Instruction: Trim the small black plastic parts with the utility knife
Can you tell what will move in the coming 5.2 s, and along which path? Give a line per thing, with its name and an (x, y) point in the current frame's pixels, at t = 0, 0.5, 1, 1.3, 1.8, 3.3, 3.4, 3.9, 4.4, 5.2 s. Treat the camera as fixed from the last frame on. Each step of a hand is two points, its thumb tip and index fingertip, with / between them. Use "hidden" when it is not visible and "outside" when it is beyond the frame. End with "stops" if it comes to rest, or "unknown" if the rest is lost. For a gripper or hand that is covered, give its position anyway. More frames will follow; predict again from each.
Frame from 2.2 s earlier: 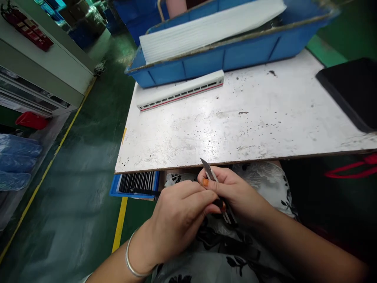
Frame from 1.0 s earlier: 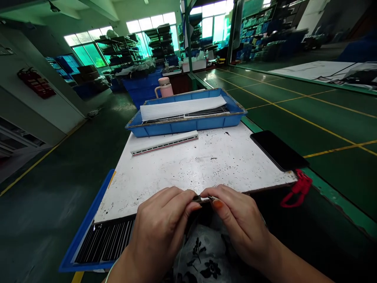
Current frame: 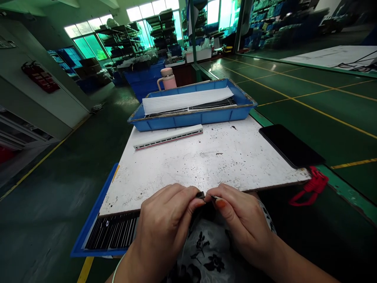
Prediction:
utility knife: (216, 200) (217, 199) (216, 199) (217, 199) (208, 208) (201, 207) stops
long black plastic strip: (137, 213) (134, 216) (134, 215) (135, 216) (196, 205) (191, 204) stops
left hand: (198, 201)/(202, 196) (198, 197)/(200, 195) (198, 196)/(199, 193) (197, 200)/(199, 196) (194, 206)/(198, 209) (191, 203)/(196, 201) (191, 203)/(197, 201) (191, 204)/(195, 211) stops
right hand: (217, 199)/(203, 203) (217, 197)/(203, 201) (217, 196)/(206, 202) (216, 197)/(204, 198) (206, 209)/(205, 219) (198, 208)/(203, 220) stops

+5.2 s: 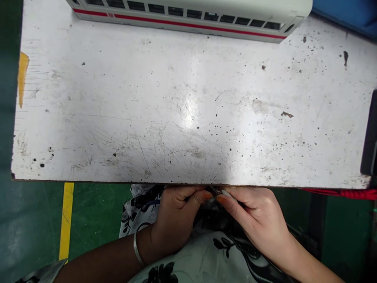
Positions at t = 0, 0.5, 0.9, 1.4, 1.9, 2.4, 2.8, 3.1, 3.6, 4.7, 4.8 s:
utility knife: (224, 193) (224, 192) (222, 191) (221, 191) (223, 192) (223, 191) (223, 190) (223, 190) (222, 189) (278, 249) (278, 251)
long black plastic strip: (211, 190) (211, 191) (210, 190) (209, 190) (205, 188) (206, 188) (206, 187) (206, 188) (206, 188) (242, 250) (242, 251)
left hand: (210, 190)/(216, 206) (208, 191)/(213, 209) (208, 189)/(213, 208) (207, 189)/(202, 208) (206, 186)/(203, 206) (205, 188)/(206, 199) (204, 188)/(208, 193) (204, 189)/(208, 192) (205, 188)/(205, 200) (248, 243)/(228, 274) (249, 245)/(226, 274)
right hand: (220, 196)/(218, 206) (219, 194)/(226, 207) (218, 192)/(223, 204) (219, 194)/(214, 196) (225, 197)/(212, 201) (224, 197)/(221, 203) (224, 195)/(215, 194) (223, 195)/(213, 190) (219, 194)/(215, 193) (245, 244)/(240, 242) (245, 243)/(239, 244)

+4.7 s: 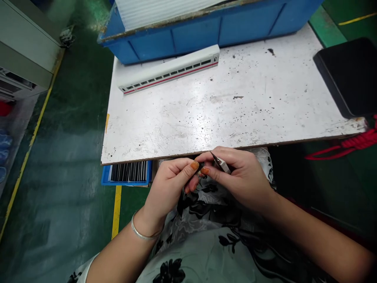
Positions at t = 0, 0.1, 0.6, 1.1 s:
utility knife: (223, 164) (223, 165) (223, 152) (223, 151)
long black plastic strip: (200, 167) (200, 168) (200, 161) (187, 155)
left hand: (200, 161)/(196, 184) (201, 161)/(195, 185) (200, 163)/(208, 168) (187, 150)/(198, 167)
right hand: (204, 166)/(196, 161) (204, 166)/(196, 162) (201, 160)/(201, 161) (204, 143)/(204, 151)

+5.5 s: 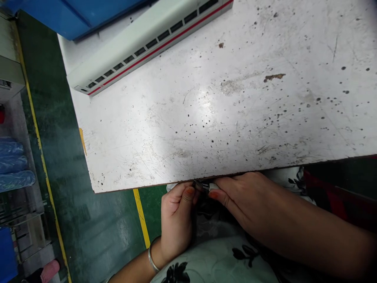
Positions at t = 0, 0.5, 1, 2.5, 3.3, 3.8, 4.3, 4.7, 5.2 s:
utility knife: hidden hidden hidden (212, 187) (211, 186) (215, 194) (219, 201) (219, 198) (214, 188)
long black plastic strip: (197, 187) (197, 187) (197, 186) (197, 187) (190, 203) (178, 227) (177, 246) (177, 247) (191, 192)
left hand: (191, 184)/(195, 204) (191, 184)/(195, 204) (191, 184)/(193, 204) (191, 184)/(196, 204) (190, 184)/(195, 207) (183, 190)/(194, 207) (182, 193)/(196, 213) (185, 194)/(198, 210) (195, 188)/(201, 195)

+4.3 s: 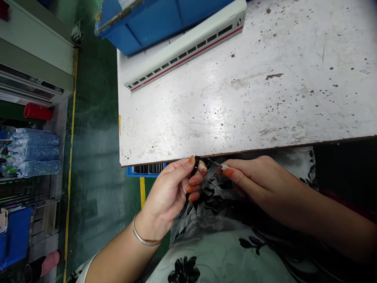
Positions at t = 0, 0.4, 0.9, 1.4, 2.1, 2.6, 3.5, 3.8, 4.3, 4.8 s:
long black plastic strip: (188, 194) (188, 194) (202, 165) (202, 162) stops
left hand: (195, 157)/(205, 172) (198, 157)/(207, 171) (205, 160)/(210, 169) (202, 160)/(208, 171) stops
right hand: (222, 169)/(241, 189) (221, 165)/(240, 186) (220, 167)/(229, 182) (218, 164)/(227, 179) (218, 165)/(231, 179) (218, 165)/(227, 176) (217, 162)/(223, 175) (217, 162)/(226, 180) (218, 170)/(231, 183) (215, 165)/(229, 179)

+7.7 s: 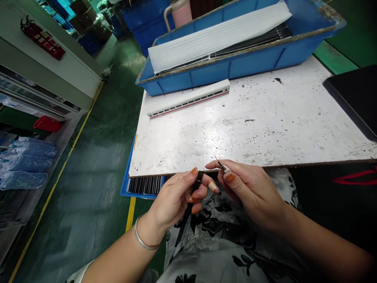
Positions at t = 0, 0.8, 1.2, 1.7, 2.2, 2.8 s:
utility knife: (226, 170) (223, 173) (222, 173) (221, 180) (219, 177) (219, 178)
long black plastic strip: (188, 208) (193, 201) (193, 202) (207, 176) stops
left hand: (196, 168)/(218, 189) (202, 171)/(212, 186) (204, 171)/(213, 183) (208, 173)/(212, 186) (206, 175)/(212, 186) (204, 176)/(212, 182)
right hand: (222, 172)/(207, 174) (218, 176)/(217, 189) (217, 177)/(216, 189) (218, 179)/(234, 196) (215, 177)/(231, 192) (214, 177)/(230, 191)

